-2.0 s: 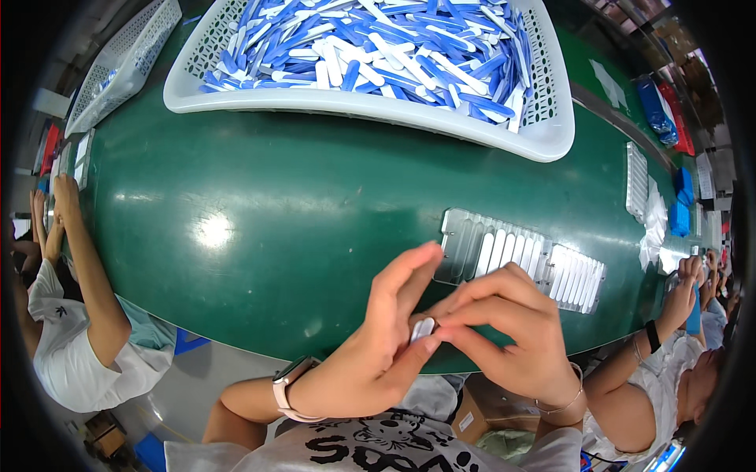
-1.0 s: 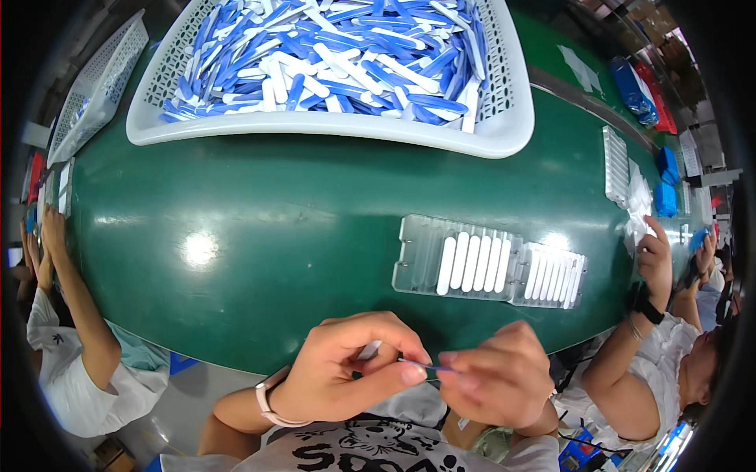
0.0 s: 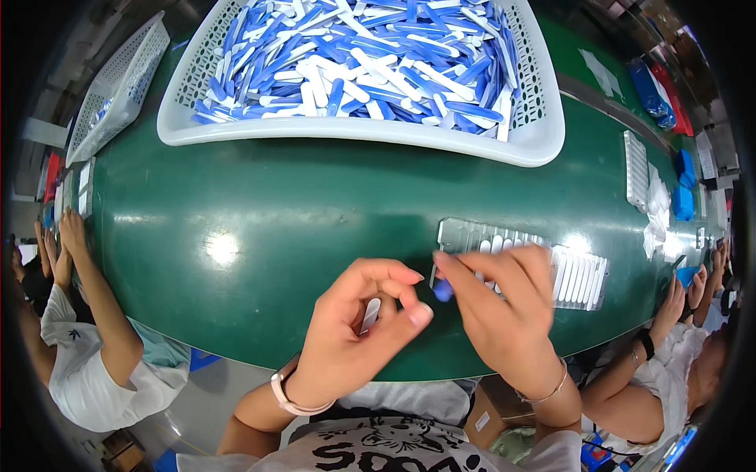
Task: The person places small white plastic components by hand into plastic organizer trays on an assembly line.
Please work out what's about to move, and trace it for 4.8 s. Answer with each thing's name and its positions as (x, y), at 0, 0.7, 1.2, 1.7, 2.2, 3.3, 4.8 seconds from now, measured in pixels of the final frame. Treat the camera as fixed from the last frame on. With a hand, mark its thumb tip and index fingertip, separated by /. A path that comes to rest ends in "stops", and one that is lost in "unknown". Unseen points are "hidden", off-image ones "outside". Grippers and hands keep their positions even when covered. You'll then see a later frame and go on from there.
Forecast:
small bunch of white strips: (371, 314) (391, 313) (406, 312) (384, 327) (350, 337) (412, 366) hidden
blue and white plastic strip: (443, 289) (483, 369) (465, 325) (472, 252) (468, 260) stops
blue and white plastic strip: hidden hidden hidden hidden (474, 319) (480, 258) (479, 269)
left hand: (421, 314)/(420, 275) (440, 382)/(464, 387) (452, 304)/(450, 307) (395, 327)/(388, 283) (359, 300)/(366, 283) (423, 369)/(450, 285) (417, 308)/(423, 316)
right hand: (457, 298)/(450, 269) (496, 350)/(504, 367) (471, 351)/(475, 355) (469, 300)/(471, 274) (471, 327)/(491, 309) (488, 301)/(486, 286) (457, 350)/(465, 346)

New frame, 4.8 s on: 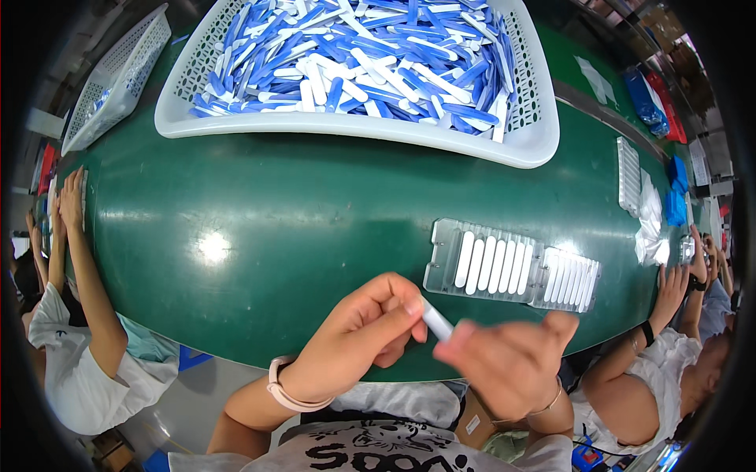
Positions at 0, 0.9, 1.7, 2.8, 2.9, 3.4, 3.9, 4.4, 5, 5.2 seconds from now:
clear plastic slotted tray: (481, 262) (480, 266) (550, 255) (586, 267) stops
clear plastic slotted tray: (568, 280) (568, 280) (593, 276) (627, 272) stops
clear plastic slotted tray: (628, 176) (628, 176) (628, 176) (623, 168) (627, 180) (492, 310) (436, 344) (423, 347) stops
blue and white plastic strip: (436, 321) (439, 253) hidden hidden hidden hidden hidden hidden hidden hidden
left hand: (413, 304)/(418, 313) (444, 263)/(411, 228) (520, 257)/(506, 212) (471, 310)/(493, 288) (420, 265)/(441, 242) (421, 36)/(425, 27) (439, 53)/(434, 4) (433, 45)/(423, 25) (438, 49)/(425, 31) (433, 33)/(434, 11)
right hand: (452, 348)/(461, 343) (442, 300)/(467, 272) (572, 288)/(597, 233) (621, 188)/(612, 161) (628, 199)/(621, 165) (495, 335)/(506, 270) (451, 371)/(444, 308) (454, 371)/(446, 307) (463, 362)/(455, 302) (468, 360)/(465, 302)

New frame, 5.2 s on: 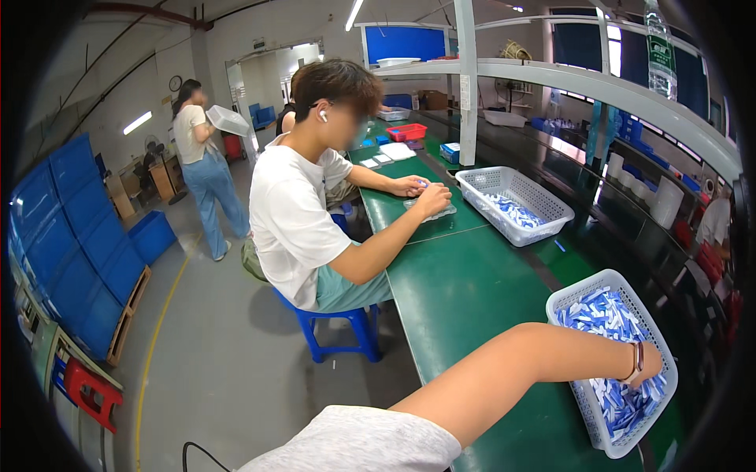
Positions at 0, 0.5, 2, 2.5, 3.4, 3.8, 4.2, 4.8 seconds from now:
handful of blue and white strips: hidden hidden hidden hidden (663, 352) (669, 378) (636, 405) (613, 414)
left hand: (631, 384)/(643, 372) (649, 380)/(652, 365) (623, 335)/(613, 315) (639, 364)/(627, 343) (685, 325)/(667, 357) (680, 380)/(670, 399) (651, 416)/(644, 415) (621, 436)/(621, 432)
right hand: outside outside outside outside (670, 437)/(676, 416) (679, 410)/(677, 387) (677, 371)/(663, 366) (649, 378)/(628, 385)

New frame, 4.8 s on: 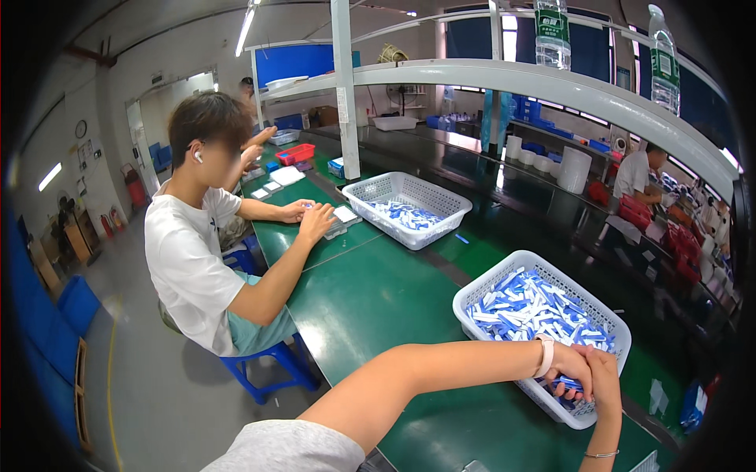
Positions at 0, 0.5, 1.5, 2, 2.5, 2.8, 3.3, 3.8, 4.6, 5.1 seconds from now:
white basket of blue and white strips: (541, 330) (541, 330) (485, 343) (445, 357) stops
handful of blue and white strips: (569, 385) (569, 383) (554, 385) outside outside outside outside outside outside outside
left hand: (587, 401)/(586, 398) (586, 397)/(582, 391) (583, 340)/(567, 383) (539, 453)/outside outside outside outside outside outside outside
right hand: (597, 342)/(576, 353) (590, 346)/(580, 343) (559, 390)/(561, 377) (568, 453)/(550, 449) outside outside outside outside outside outside

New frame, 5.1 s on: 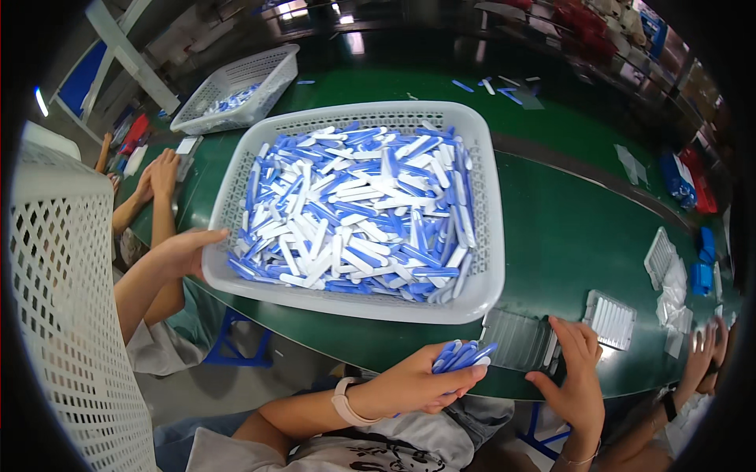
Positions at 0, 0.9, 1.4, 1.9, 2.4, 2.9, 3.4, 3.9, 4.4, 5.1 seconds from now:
handful of blue and white strips: (461, 358) (466, 358) (483, 351) (480, 354) (486, 362) (489, 371) (508, 351) (476, 352) (489, 356) (479, 348)
blue and white plastic strip: (550, 348) (554, 327) stops
blue and white plastic strip: hidden hidden (513, 359) (536, 372) (523, 396) (534, 393) (559, 377) (538, 331) stops
left hand: (485, 371)/(477, 379) (490, 375)/(487, 379) (509, 365)/(501, 365) (506, 370)/(505, 370) (515, 371)/(516, 375) (519, 382)/(520, 383) (536, 361)/(529, 374) (492, 340)/(498, 365) (508, 345)/(498, 369) (502, 360)/(503, 363)
right hand: (528, 384)/(553, 327) (553, 357)/(557, 351) (543, 362)/(552, 348) (529, 394)/(547, 383) (515, 415)/(524, 410) (535, 402)/(553, 390) (548, 404)/(573, 395) (516, 371)/(540, 350) (515, 361)/(525, 348) (553, 336)/(565, 323)

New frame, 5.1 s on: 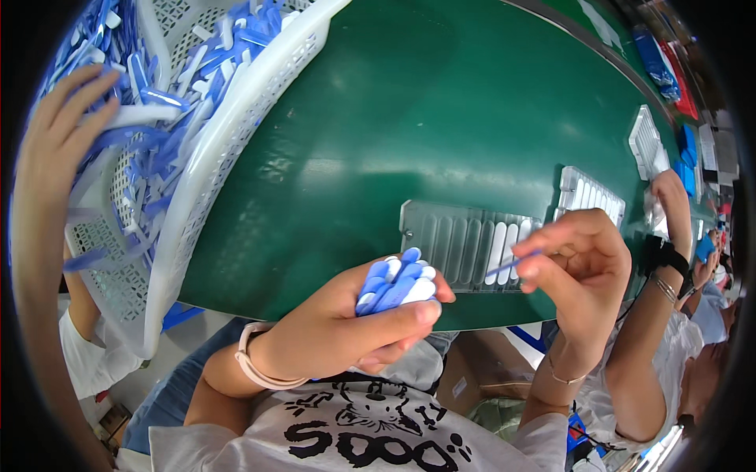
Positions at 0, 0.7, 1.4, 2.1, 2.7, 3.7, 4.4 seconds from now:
handful of blue and white strips: (396, 286) (409, 316) (373, 280) (379, 296) (388, 287) (362, 271) (310, 225)
blue and white plastic strip: (514, 262) (497, 248) (481, 236) stops
blue and white plastic strip: hidden hidden hidden (441, 295) (439, 314) (448, 223) (448, 223)
blue and white plastic strip: hidden hidden hidden hidden hidden (426, 274) (458, 270)
left hand: (434, 309)/(442, 304) (451, 351)/(452, 327) (411, 297)/(415, 291) (405, 285)/(422, 307) (426, 283)/(439, 297) (396, 278)/(412, 275) (341, 213)/(362, 228)
right hand: (522, 258)/(541, 236) (436, 314)/(447, 286) (471, 302)/(472, 262) (475, 298)/(485, 290) (453, 346)/(460, 343) (448, 281)/(442, 262) (467, 301)/(465, 310)

